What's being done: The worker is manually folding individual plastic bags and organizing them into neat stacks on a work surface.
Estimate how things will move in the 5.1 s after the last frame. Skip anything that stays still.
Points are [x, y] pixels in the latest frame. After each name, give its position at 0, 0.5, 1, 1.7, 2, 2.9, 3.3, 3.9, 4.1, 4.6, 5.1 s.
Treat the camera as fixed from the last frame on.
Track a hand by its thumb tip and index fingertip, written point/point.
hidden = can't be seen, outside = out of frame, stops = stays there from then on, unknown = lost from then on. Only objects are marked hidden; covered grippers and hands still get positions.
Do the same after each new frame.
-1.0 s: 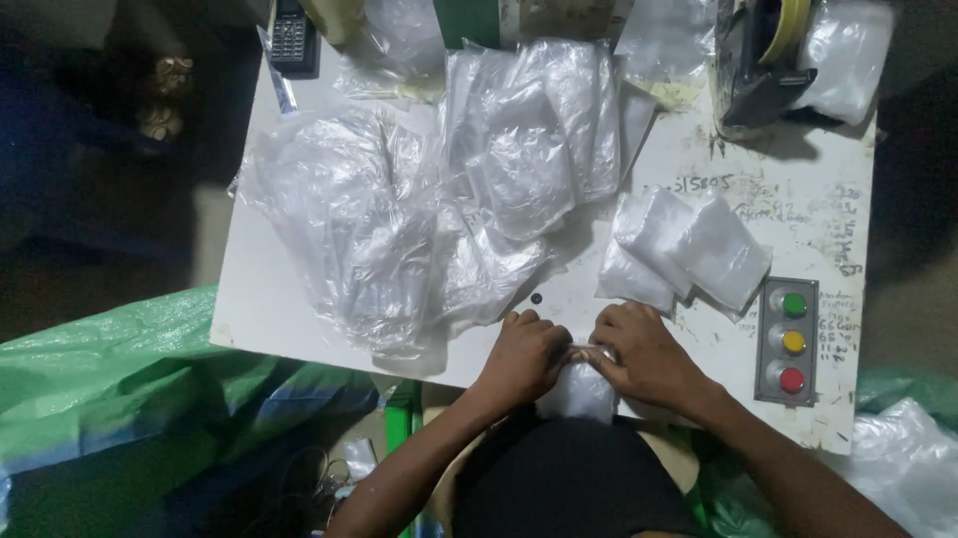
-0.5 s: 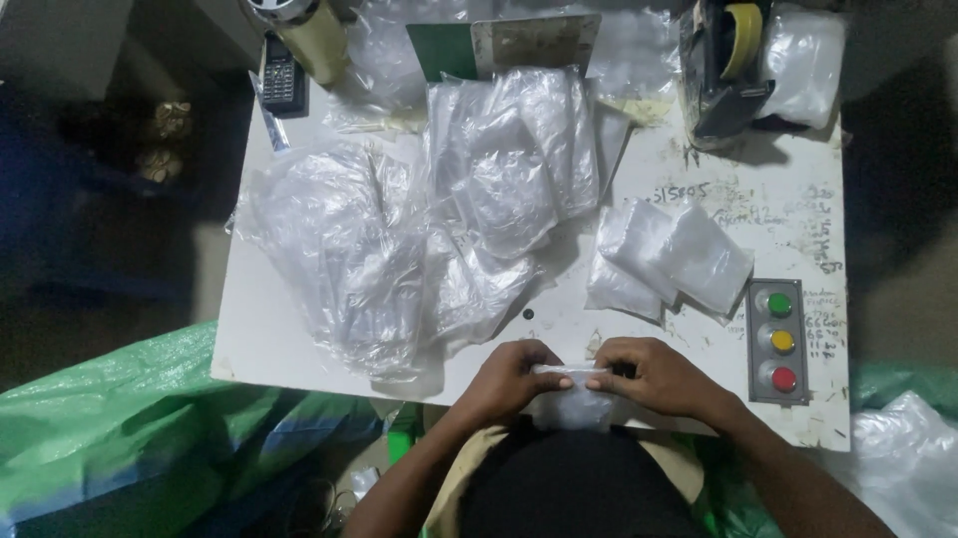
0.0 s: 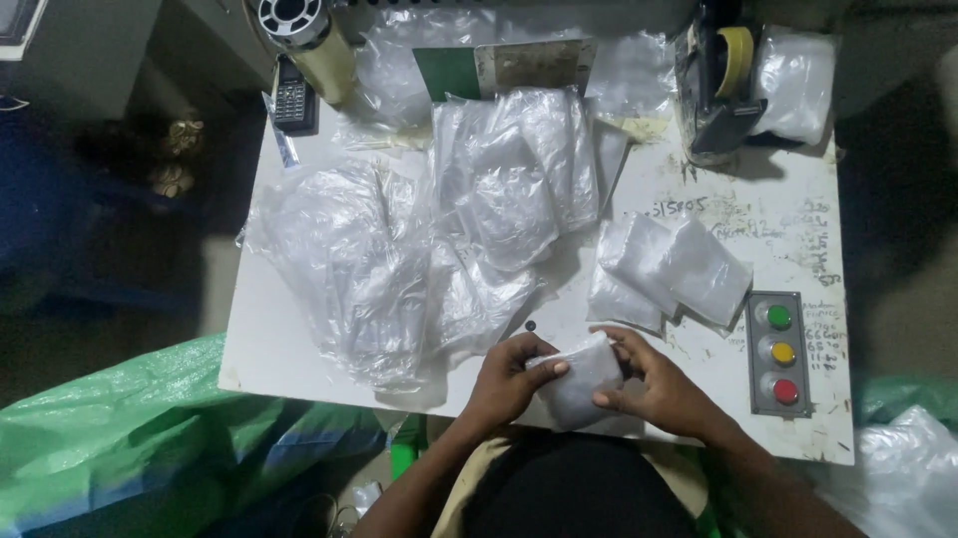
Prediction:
small clear plastic bag packet: [576, 381] [589, 383] [579, 397] [548, 354] [537, 358] [575, 352] [624, 326] [702, 235] [702, 235] hidden hidden
small clear plastic bag packet: [509, 209] [509, 209] [509, 209] [509, 209] [509, 209] [509, 209] [509, 209] [583, 347] [603, 340] [704, 255] [706, 240]
small clear plastic bag packet: hidden hidden hidden hidden hidden hidden hidden [500, 246] [500, 246] [507, 268] [556, 362]
left hand: [568, 366]/[560, 360] [579, 379]/[564, 374] [561, 389]/[550, 379] [548, 368]/[536, 349] [535, 371]/[527, 361] [586, 356]/[581, 353] [547, 333]/[543, 317] [549, 322]/[559, 316] [553, 330]/[566, 323] [497, 297]/[505, 294] [534, 322]/[534, 312]
right hand: [598, 402]/[603, 336] [594, 402]/[588, 355] [816, 91]/[806, 75] [678, 211]/[675, 200] [783, 66]/[752, 100] [588, 338]/[604, 353] [632, 341]/[644, 325] [587, 356]/[614, 298] [610, 358]/[610, 342] [672, 309]/[680, 278] [587, 383]/[609, 335]

